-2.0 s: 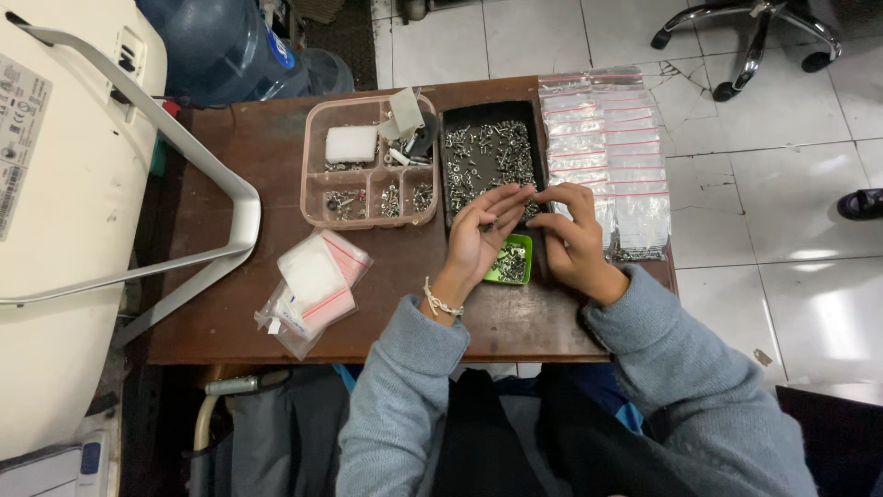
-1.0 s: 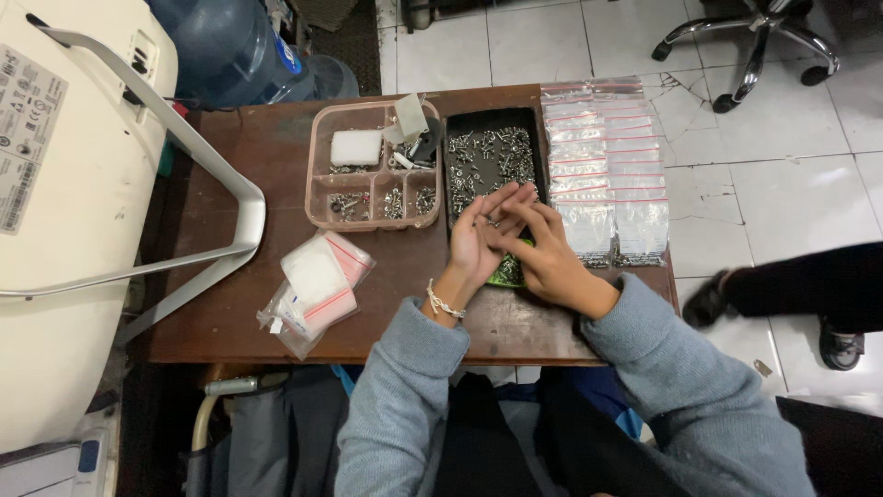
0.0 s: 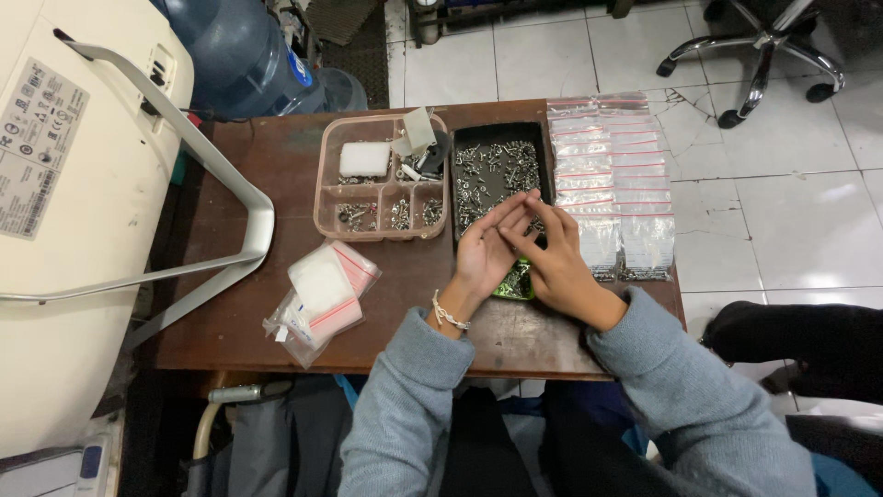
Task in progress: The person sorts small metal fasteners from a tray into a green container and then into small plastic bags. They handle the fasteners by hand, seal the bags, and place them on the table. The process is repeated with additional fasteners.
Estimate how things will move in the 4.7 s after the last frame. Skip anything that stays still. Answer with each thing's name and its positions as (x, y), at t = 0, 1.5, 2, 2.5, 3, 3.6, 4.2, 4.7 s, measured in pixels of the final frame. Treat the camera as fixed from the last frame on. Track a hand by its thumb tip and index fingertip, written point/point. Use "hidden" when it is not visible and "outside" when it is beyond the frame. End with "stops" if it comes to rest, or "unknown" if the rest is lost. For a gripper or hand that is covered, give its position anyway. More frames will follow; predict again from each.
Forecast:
left hand: (493, 210)/(525, 192) (480, 219)/(495, 198) (461, 219)/(472, 200) (436, 265)/(449, 250) (420, 331)/(432, 321) (358, 352)/(371, 341) (336, 333)/(333, 320) (329, 322)/(330, 323)
right hand: (537, 254)/(504, 232) (530, 260)/(529, 248) (519, 297)/(521, 262) (530, 269)/(523, 252) (510, 234)/(505, 235) (518, 221)/(516, 215) (481, 272)/(480, 269) (471, 281)/(464, 277)

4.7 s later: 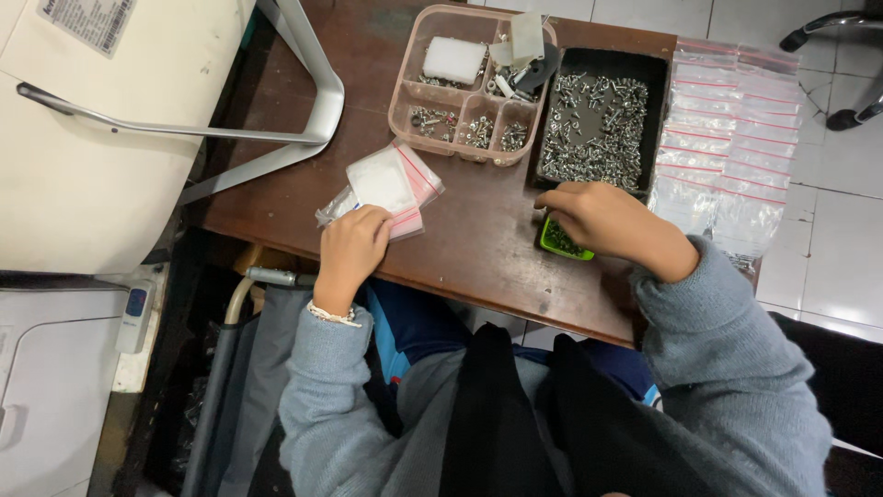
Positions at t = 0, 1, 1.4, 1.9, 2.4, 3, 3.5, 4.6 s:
small clear zip bag: hidden (386, 197) (425, 110) (658, 92) (637, 114) (635, 101) (649, 104) (624, 130)
pack of empty red-striped zip bags: (382, 193) (394, 214) (445, 190) stops
left hand: (390, 223)/(391, 224) (368, 204)/(369, 207) (426, 141)/(417, 141) (664, 124)/(657, 123) (654, 144)/(654, 125) (647, 140)/(641, 124) (651, 138)/(648, 128) (632, 155)/(625, 150)
right hand: (553, 216)/(547, 210) (513, 236)/(509, 230) (557, 211)/(540, 187) (661, 131)/(679, 108) (654, 140)/(659, 127) (654, 145)/(661, 121) (664, 146)/(666, 122) (641, 157)/(645, 152)

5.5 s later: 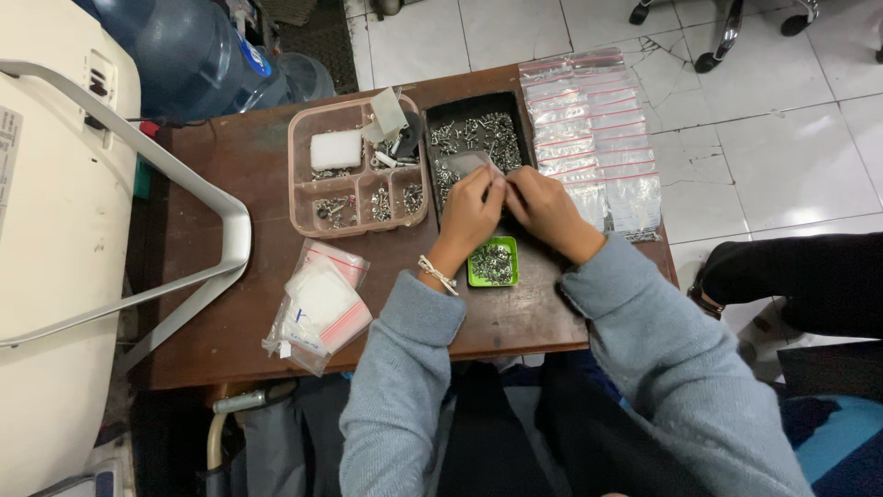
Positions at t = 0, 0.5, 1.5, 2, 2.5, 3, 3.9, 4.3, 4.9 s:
small green square container: (493, 262) (493, 262) (493, 262) (493, 262) (493, 262) (493, 262) (493, 262) (493, 262) (529, 211)
small clear zip bag: (473, 166) (497, 160) (491, 175) (486, 154) (492, 163) (487, 168) (487, 185) (467, 176) (473, 179)
bunch of small metal fasteners: (491, 264) (491, 264) (491, 264) (491, 264) (491, 264) (491, 264) (491, 264) (491, 264) (528, 212)
left hand: (502, 178)/(498, 191) (500, 182)/(495, 202) (500, 185)/(489, 207) (514, 197)/(496, 217) (468, 180)/(480, 159) (482, 188)/(482, 133) (509, 188)/(491, 157) (505, 185)/(464, 146) (512, 192)/(465, 174)
right hand: (508, 186)/(508, 183) (505, 191)/(509, 193) (519, 182)/(525, 176) (507, 191)/(503, 176) (510, 184)/(499, 153) (520, 177)/(492, 166) (511, 179)/(507, 166) (513, 216)/(528, 219) (541, 190)/(544, 169)

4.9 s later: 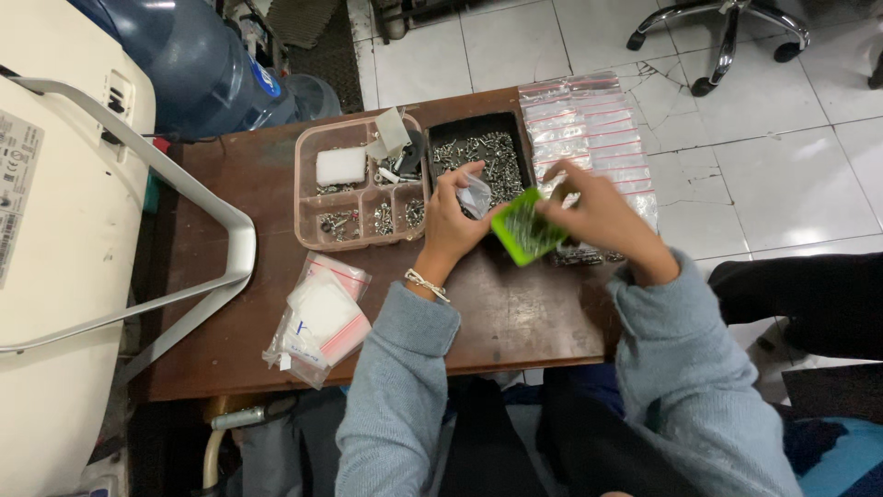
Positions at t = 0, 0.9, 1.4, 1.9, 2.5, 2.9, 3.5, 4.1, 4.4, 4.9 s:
small green square container: (527, 226) (475, 150) (472, 159) (471, 163) (485, 139) (488, 142) (494, 122) stops
small clear zip bag: (473, 196) (476, 197) (475, 199) (473, 202) (473, 193) (451, 183) (443, 150) (454, 138) stops
bunch of small metal fasteners: (526, 228) hidden hidden hidden (473, 200) (468, 193) (458, 180) (465, 165) stops
left hand: (510, 208)/(465, 190) (508, 212)/(465, 168) (507, 209)/(466, 173) (498, 209)/(469, 175) (504, 201)/(466, 163) (454, 194)/(456, 149) (430, 170)/(441, 148) (452, 170)/(453, 167) (469, 176)/(451, 153) (473, 175)/(461, 161)
right hand: (538, 206)/(541, 186) (473, 171)/(465, 130) (475, 186)/(461, 142) (481, 194)/(461, 150) (484, 162)/(480, 109) (493, 150)/(489, 114) (468, 165)/(463, 163) (473, 167)/(465, 148) (474, 178)/(468, 160) (473, 173)/(465, 151)

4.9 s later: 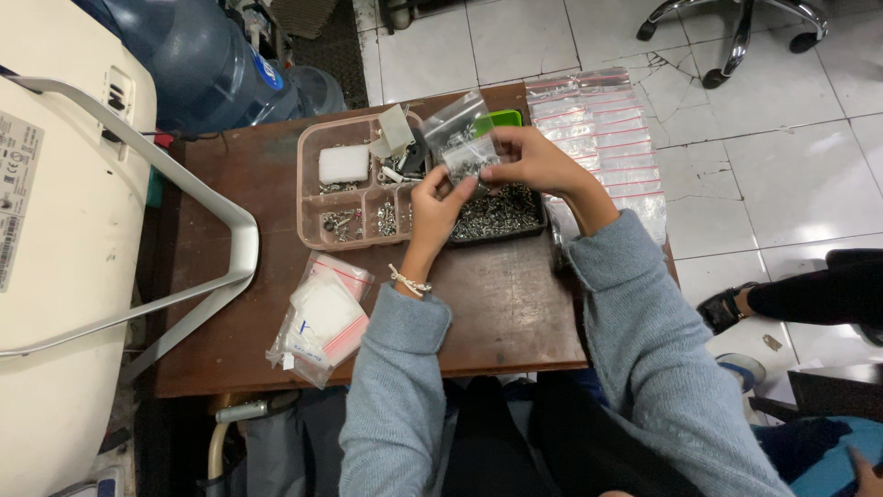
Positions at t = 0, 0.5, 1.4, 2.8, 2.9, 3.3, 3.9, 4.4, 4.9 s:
small clear zip bag: (462, 139) (462, 136) (476, 134) (458, 147) (457, 151) (447, 146) (442, 138) (442, 137) (449, 132)
left hand: (478, 176)/(466, 161) (472, 178)/(460, 187) (466, 176)/(464, 173) (470, 177)/(471, 169) (469, 181)/(465, 171) (459, 171)/(460, 164) (464, 176)/(446, 157) (457, 172)/(440, 156) (460, 174)/(439, 154)
right hand: (478, 175)/(470, 152) (486, 150)/(486, 159) (490, 166)/(486, 152) (500, 171)/(485, 142) (494, 165)/(479, 131) (482, 157)/(473, 143) (465, 177)/(455, 135) (466, 173)/(460, 155) (470, 173)/(468, 160)

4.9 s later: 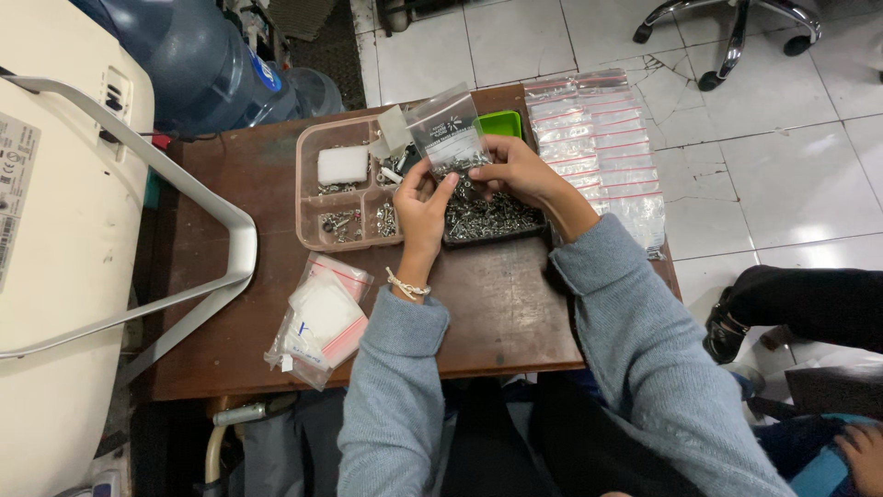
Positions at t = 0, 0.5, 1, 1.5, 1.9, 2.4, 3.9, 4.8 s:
small clear zip bag: (447, 133) (482, 117) (478, 136) (472, 178) (474, 184) (473, 189) (478, 191) (475, 196)
left hand: (458, 174)/(437, 154) (462, 182)/(457, 163) (475, 180)/(465, 168) (456, 174)/(456, 170) (458, 175)/(457, 169) (460, 176)/(461, 177) (464, 185)/(465, 183) (468, 186)/(470, 185)
right hand: (468, 173)/(466, 160) (487, 136)/(477, 130) (495, 169)/(501, 163) (492, 175)/(485, 178) (491, 163)/(483, 162) (487, 178)/(483, 168) (486, 183)/(485, 175) (477, 189)/(480, 184)

